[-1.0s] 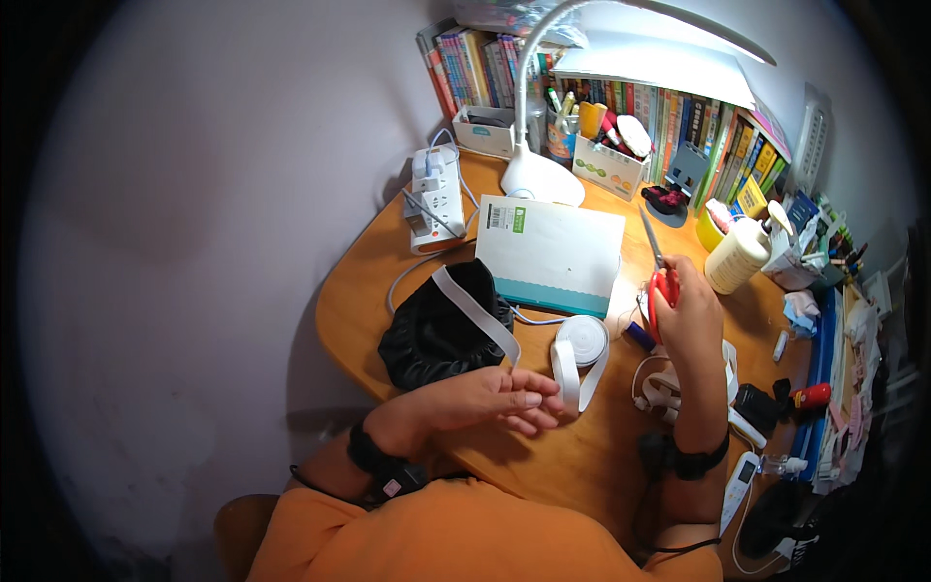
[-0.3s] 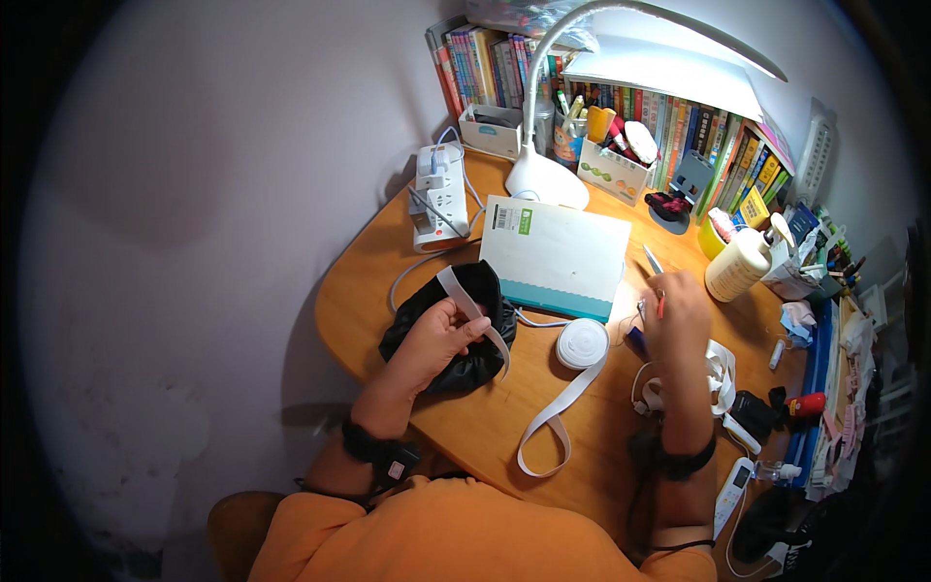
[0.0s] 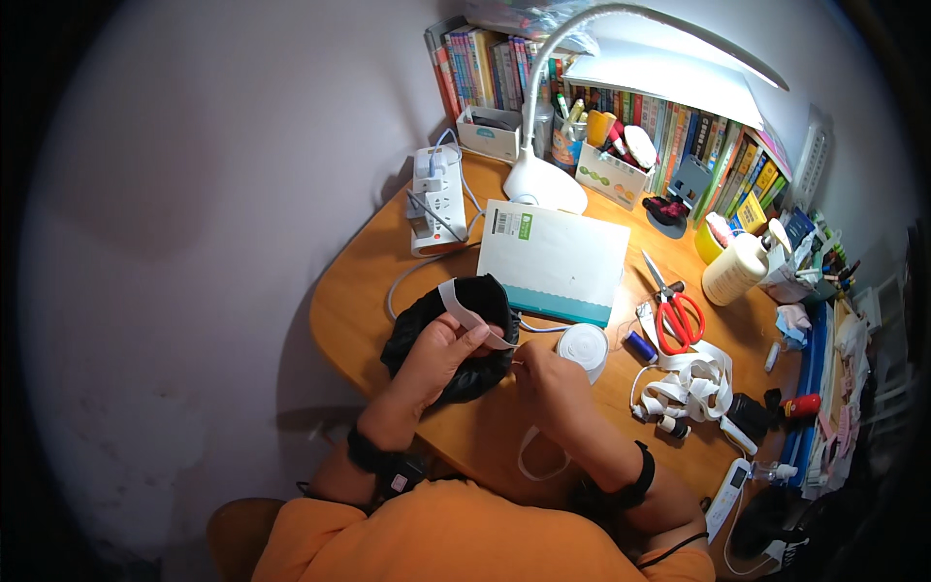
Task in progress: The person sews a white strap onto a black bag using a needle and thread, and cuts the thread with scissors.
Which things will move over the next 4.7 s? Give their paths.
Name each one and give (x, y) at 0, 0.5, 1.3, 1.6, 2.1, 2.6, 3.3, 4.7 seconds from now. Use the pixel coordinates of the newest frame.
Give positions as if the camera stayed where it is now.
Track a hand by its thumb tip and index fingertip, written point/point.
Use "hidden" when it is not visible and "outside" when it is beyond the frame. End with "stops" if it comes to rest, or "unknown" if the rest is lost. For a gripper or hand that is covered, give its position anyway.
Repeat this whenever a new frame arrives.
black fabric bag: (448, 338) (445, 334) (450, 337) (445, 347) (451, 338) (450, 349) (446, 341) (461, 354)
short white strap: (473, 322) (463, 320) (444, 325) (436, 338) (484, 411) (494, 426) (485, 322) (520, 290)
left hand: (482, 327)/(486, 324) (471, 324)/(481, 324) (430, 317)/(444, 321) (440, 365)/(450, 367) (489, 414)/(519, 386) (505, 450)/(533, 368) (479, 347)/(487, 313) (491, 389)/(485, 376)
right hand: (504, 379)/(520, 360) (487, 382)/(500, 372) (506, 332)/(507, 328) (512, 354)/(514, 348) (518, 354)/(518, 341) (518, 358)/(516, 338) (510, 348)/(508, 345) (525, 341)/(529, 349)

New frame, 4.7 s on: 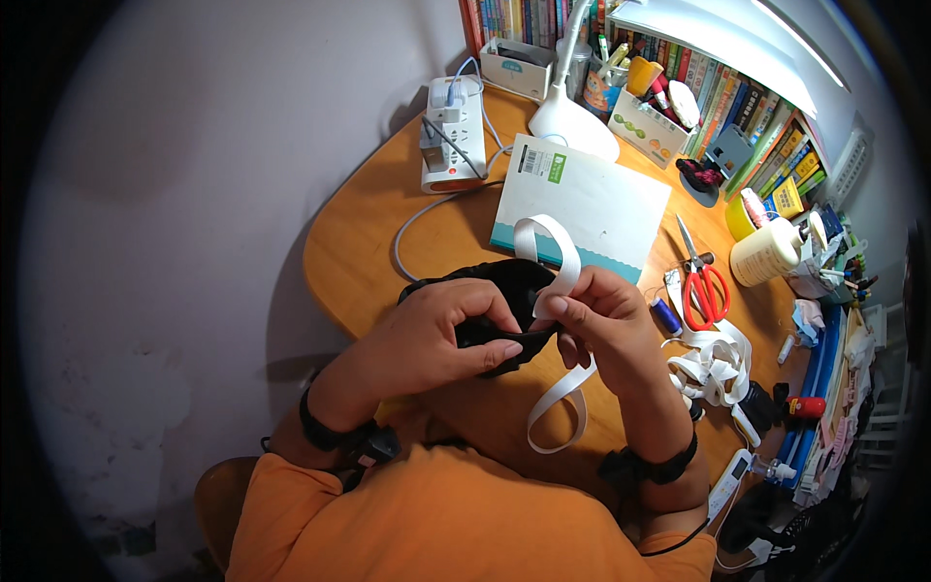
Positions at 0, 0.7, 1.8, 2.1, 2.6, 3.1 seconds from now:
black fabric bag: (483, 311) (473, 299) (484, 338) (465, 324) (472, 325) (485, 343)
short white strap: (561, 242) (580, 241) (521, 377) (516, 379) (569, 301) (569, 301)
left hand: (511, 353)/(505, 337) (483, 350)/(490, 357) (478, 334)/(477, 316) (491, 410)/(494, 373) (506, 379)/(504, 382) (510, 363)/(513, 385)
right hand: (555, 301)/(558, 310) (557, 308)/(552, 291) (539, 417)/(535, 410) (538, 414)/(533, 405) (544, 363)/(530, 354) (545, 359)/(539, 361)

